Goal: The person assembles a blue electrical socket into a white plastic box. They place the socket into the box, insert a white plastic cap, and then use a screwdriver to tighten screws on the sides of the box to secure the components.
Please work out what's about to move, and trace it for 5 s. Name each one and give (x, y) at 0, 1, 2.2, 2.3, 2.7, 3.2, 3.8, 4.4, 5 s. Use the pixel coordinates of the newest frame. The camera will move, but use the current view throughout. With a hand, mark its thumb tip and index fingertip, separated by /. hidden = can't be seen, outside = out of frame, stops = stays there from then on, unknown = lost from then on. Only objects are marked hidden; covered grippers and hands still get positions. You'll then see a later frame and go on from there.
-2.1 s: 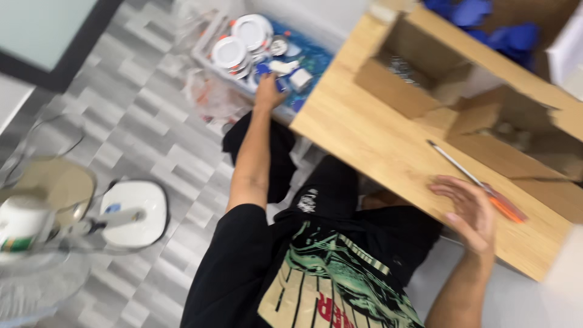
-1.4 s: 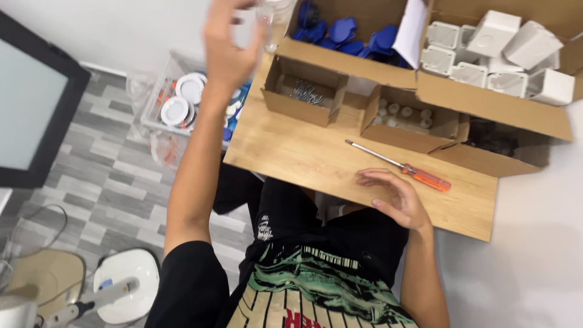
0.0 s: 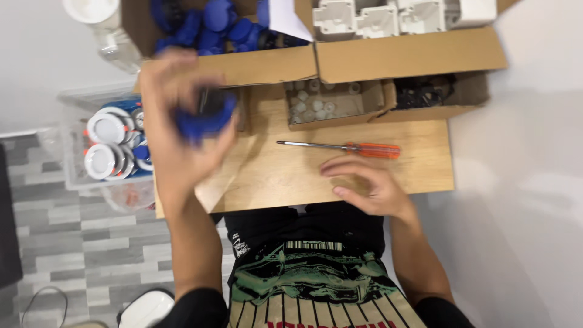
blue electrical socket: (204, 113) (304, 176) stops
black rubber gasket: hidden hidden hidden hidden hidden (325, 184) (310, 180) (308, 178) (307, 177)
left hand: (237, 107)/(190, 62) (317, 199)/(300, 164) (316, 200)/(303, 166) (316, 201)/(303, 169) (319, 205)/(307, 167) (313, 202)/(306, 181) (299, 187)/(307, 189) (301, 185)/(304, 183) (301, 183)/(302, 180)
right hand: (334, 191)/(325, 177) (412, 89)/(430, 75) (439, 73)/(452, 84) (446, 79)/(446, 72) (470, 101)/(460, 93) (334, 184)/(332, 189) (322, 183)/(319, 185) (319, 179)/(317, 179) (317, 177)/(314, 178)

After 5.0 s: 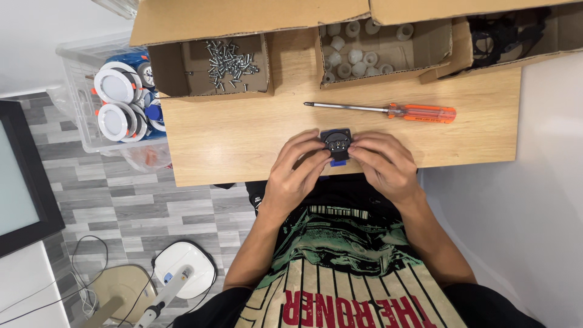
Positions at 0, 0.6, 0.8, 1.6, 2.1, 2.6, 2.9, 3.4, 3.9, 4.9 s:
left hand: (331, 154)/(333, 151) (328, 157)/(332, 158) (327, 157)/(329, 161) (334, 167)/(320, 150) (334, 165)/(320, 148) (334, 165)/(321, 147) (333, 166)/(320, 146) (336, 165)/(321, 143) (333, 165)/(323, 143) (343, 181)/(329, 139)
right hand: (349, 146)/(347, 148) (346, 151)/(345, 154) (347, 152)/(344, 157) (347, 156)/(346, 159) (347, 155)/(345, 158) (338, 163)/(337, 164) (337, 163)/(339, 162) (338, 164)/(341, 166) (340, 164)/(340, 166) (349, 144)/(349, 139)

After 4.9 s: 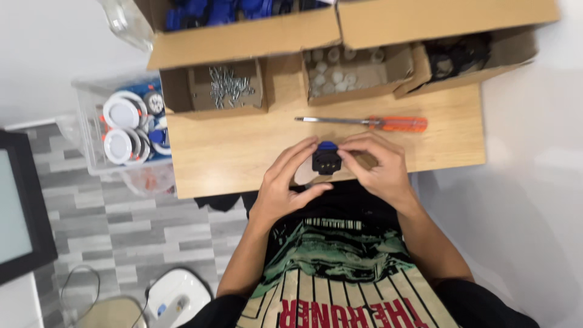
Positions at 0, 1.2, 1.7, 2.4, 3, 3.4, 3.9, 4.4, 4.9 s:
blue electrical socket: (326, 158) (308, 151) (293, 159) (277, 160) (274, 160) (268, 163) (264, 161) (264, 163) (325, 159)
black rubber gasket: (326, 161) (309, 153) (294, 160) (279, 160) (276, 160) (271, 162) (265, 161) (266, 159) hidden
white plastic box: hidden outside outside outside (325, 161) (316, 168) (311, 165) (320, 162) (316, 163)
left hand: (333, 183)/(318, 145) (315, 162)/(315, 134) (306, 172)/(296, 139) (279, 181)/(270, 139) (275, 175)/(264, 140) (271, 175)/(262, 141) (271, 175)/(251, 138) (264, 174)/(253, 134) (296, 168)/(299, 160)
right hand: (337, 151)/(337, 146) (349, 76)/(348, 74) outside outside (331, 183)/(333, 155) (324, 186)/(310, 156) (313, 193)/(308, 141) (331, 179)/(312, 143) (327, 180)/(314, 139)

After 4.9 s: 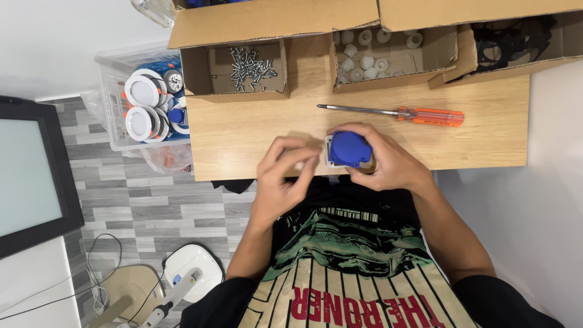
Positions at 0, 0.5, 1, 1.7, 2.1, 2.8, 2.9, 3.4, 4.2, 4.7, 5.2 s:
white plastic cap: hidden hidden hidden hidden hidden hidden hidden (396, 83) (388, 152) (369, 151) (368, 154)
left hand: (318, 157)/(322, 149) (342, 170)/(354, 151) (345, 167)/(350, 149) (344, 168)/(346, 156) (380, 116)/(381, 88) (356, 31)/(370, 30) (355, 31)/(367, 36) (397, 85)/(393, 82) (360, 161)/(360, 142) (357, 166)/(347, 138) (359, 169)/(344, 143)
right hand: (348, 170)/(338, 126) (347, 171)/(339, 126) (348, 172)/(342, 120) (344, 172)/(343, 123) (344, 171)/(348, 129) (342, 172)/(343, 129) (343, 172)/(344, 128) (355, 164)/(359, 131) (384, 159)/(392, 153) (371, 155)/(372, 149) (367, 158)/(366, 153)

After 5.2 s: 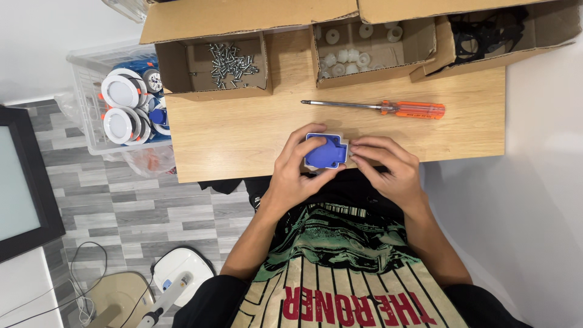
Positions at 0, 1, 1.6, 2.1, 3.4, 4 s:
blue electrical socket: (325, 151) (331, 177) (321, 173) (317, 154) (326, 148) (325, 148)
white plastic box: (325, 149) (331, 156) (322, 166) (316, 156) (324, 150) (323, 149)
white plastic cap: (351, 149) (357, 160) (349, 166) hidden hidden hidden
orange-handled screwdriver: (377, 107) (377, 107) (377, 107) (374, 108) (262, 69) (296, 59)
left hand: (343, 164)/(326, 139) (343, 176)/(340, 172) (340, 186)/(324, 164) (334, 171)/(315, 144) (340, 164)/(325, 137) (341, 162)/(324, 135)
right hand: (350, 153)/(349, 148) (360, 157)/(362, 172) (346, 185)/(348, 168) (400, 122)/(418, 100) (285, 84)/(291, 68) (333, 72)/(350, 53)

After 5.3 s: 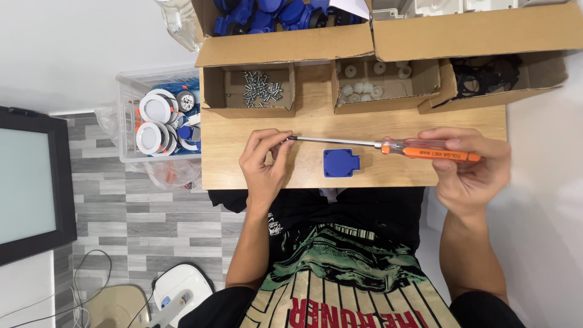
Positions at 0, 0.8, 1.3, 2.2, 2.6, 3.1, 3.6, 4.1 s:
orange-handled screwdriver: (383, 146) (384, 150) (442, 151) (369, 122) (359, 123) (364, 126) stops
small metal screw: (291, 138) (289, 151) (325, 165) (345, 149) stops
left hand: (291, 139)/(290, 134) (288, 154)/(288, 147) (327, 168)/(326, 163) (356, 182)/(344, 160) stops
right hand: (440, 161)/(456, 145) (448, 162)/(460, 146) (541, 152)/(524, 133) (411, 129)/(427, 74) (372, 126)/(394, 74) (411, 135)/(395, 86) (370, 158)/(391, 89) (367, 136)/(385, 90)

